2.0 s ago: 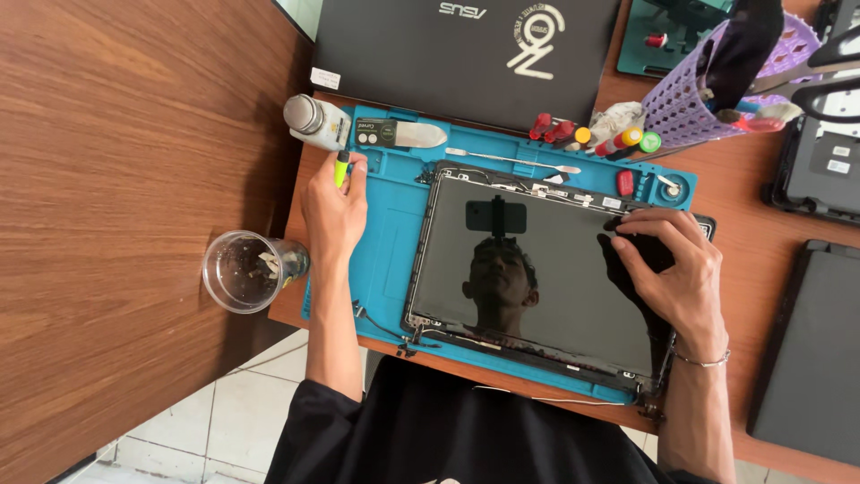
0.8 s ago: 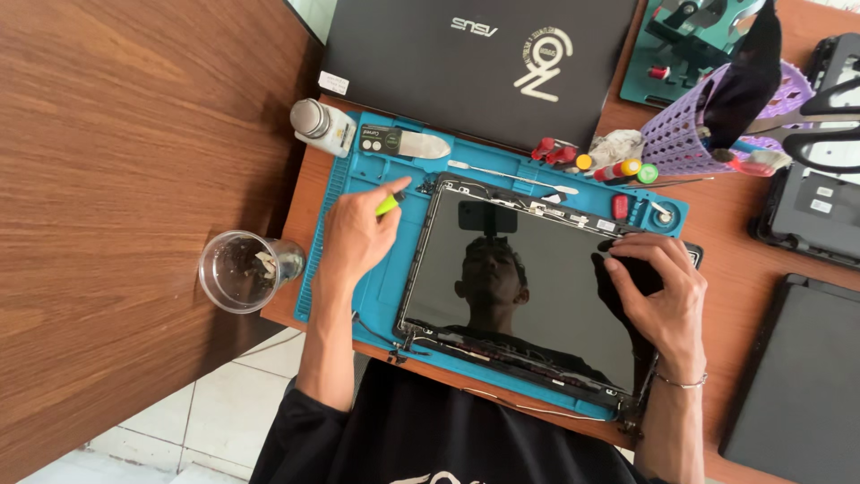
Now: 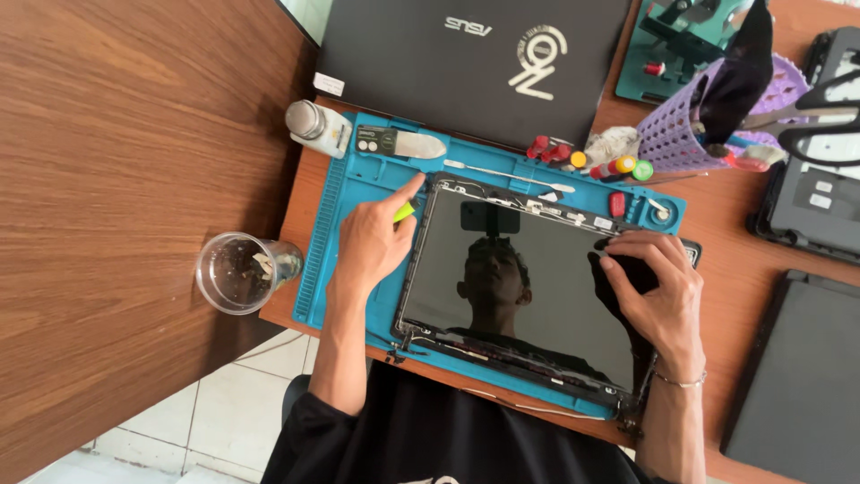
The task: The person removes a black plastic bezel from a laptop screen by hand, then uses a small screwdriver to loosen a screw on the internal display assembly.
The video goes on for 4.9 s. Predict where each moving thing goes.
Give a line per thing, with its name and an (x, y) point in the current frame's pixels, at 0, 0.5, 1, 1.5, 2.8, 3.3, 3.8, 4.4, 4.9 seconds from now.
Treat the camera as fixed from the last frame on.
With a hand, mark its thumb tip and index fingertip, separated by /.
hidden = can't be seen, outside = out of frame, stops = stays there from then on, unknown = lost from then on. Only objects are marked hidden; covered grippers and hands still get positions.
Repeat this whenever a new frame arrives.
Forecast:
small neon-green screwdriver: (403, 211) (369, 167) (377, 150) (393, 160) (392, 234) (390, 229) (391, 227) (389, 225) (394, 234)
left hand: (406, 214)/(417, 171) (380, 165)/(372, 137) (378, 153)/(378, 116) (410, 160)/(398, 154) (415, 232)/(413, 215) (418, 232)/(415, 210) (417, 227)/(412, 205) (415, 224)/(411, 205) (412, 226)/(415, 215)
right hand: (604, 256)/(612, 245) (605, 258)/(612, 248) (606, 257)/(613, 247) (603, 262)/(612, 250) (679, 285)/(715, 260) (670, 291)/(694, 267) (670, 287)/(700, 259) (663, 282)/(698, 255) (648, 311)/(704, 262)

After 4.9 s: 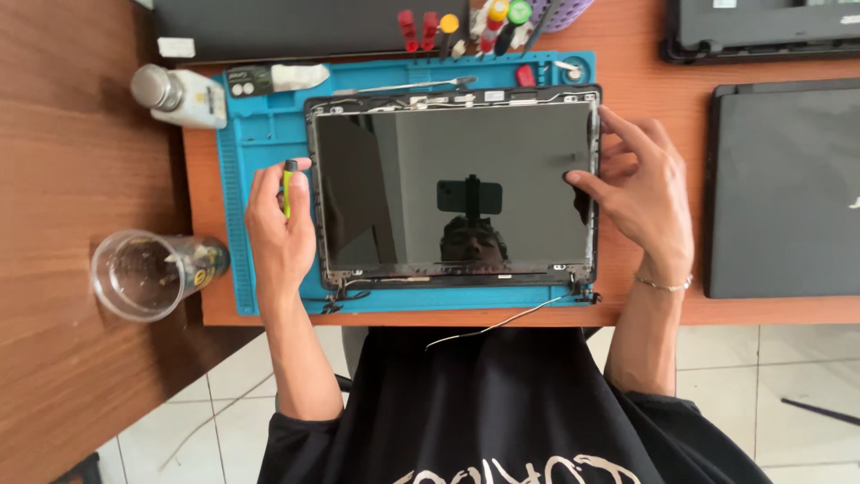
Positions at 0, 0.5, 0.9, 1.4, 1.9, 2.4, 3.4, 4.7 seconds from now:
small neon-green screwdriver: (288, 191) (285, 257) (286, 278) (296, 277) (296, 275) (304, 278) hidden hidden
left hand: (301, 174)/(305, 165) (289, 243)/(283, 235) (282, 277)/(275, 266) (287, 276)/(283, 266) (286, 274)/(283, 263) (307, 277)/(297, 270) (322, 280)/(314, 270) (338, 272)/(322, 269)
right hand: (569, 178)/(601, 105) (438, 293)/(417, 236) (363, 292)/(343, 269) (362, 286)/(342, 274) (364, 285)/(340, 274) (364, 286)/(340, 274) (365, 286)/(345, 274) (369, 285)/(361, 277)

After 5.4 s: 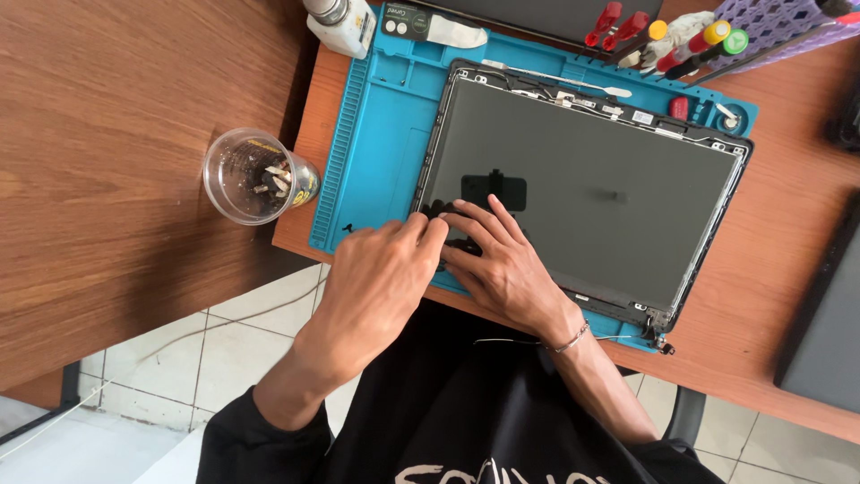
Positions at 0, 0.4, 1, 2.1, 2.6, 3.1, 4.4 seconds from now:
left hand: (415, 256)/(425, 231) (416, 251)/(413, 234) (410, 262)/(420, 235) (419, 251)/(416, 242) (430, 246)/(413, 244) (430, 247)/(411, 245) (407, 266)/(418, 242)

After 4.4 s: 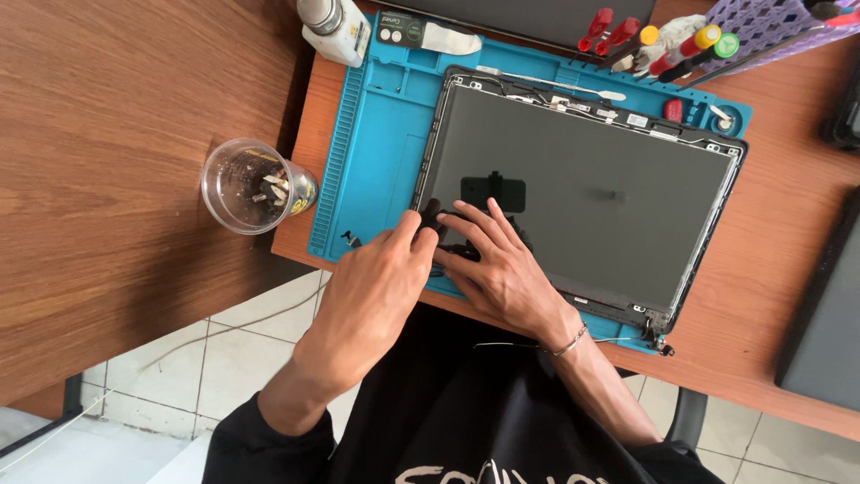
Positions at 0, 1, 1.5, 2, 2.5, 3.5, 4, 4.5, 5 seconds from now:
small neon-green screwdriver: hidden hidden (404, 249) (379, 211) (369, 128) (378, 107) (373, 111) (395, 127) (409, 154)
left hand: (406, 270)/(416, 246) (423, 254)/(397, 253) (413, 251)/(384, 259) (380, 214)/(357, 221) (372, 135)/(360, 124) (382, 117)/(370, 103) (378, 121)/(365, 107) (386, 137)/(384, 143) (403, 162)/(408, 160)
right hand: (448, 273)/(435, 257) (448, 274)/(433, 255) (449, 272)/(435, 254) (456, 250)/(447, 223) (452, 170)/(449, 111) (438, 110)/(419, 65) (435, 107)/(428, 60) (504, 149)/(516, 129) (696, 237)/(730, 219)

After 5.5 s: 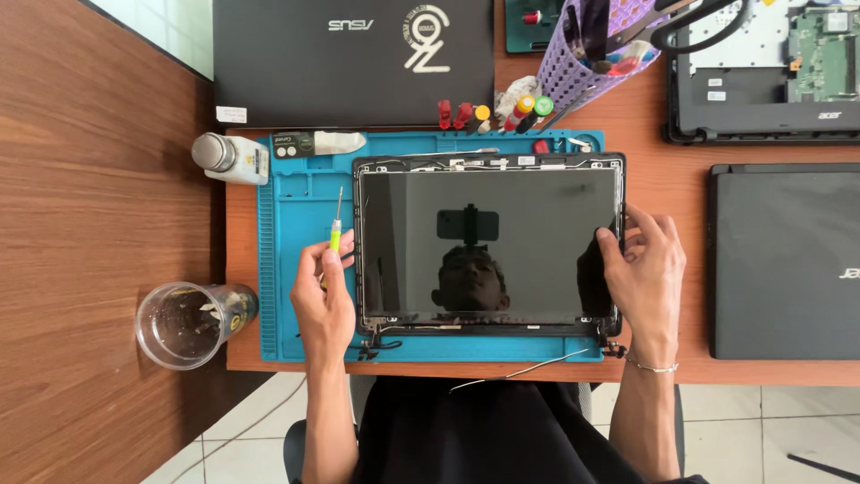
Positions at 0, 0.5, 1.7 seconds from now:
small neon-green screwdriver: (335, 241) (327, 223) (310, 191)
left hand: (329, 251)/(345, 247) (323, 231)/(339, 228) (315, 187)/(297, 159)
right hand: (601, 233)/(621, 208) (599, 219)/(620, 195) (452, 229)/(453, 190)

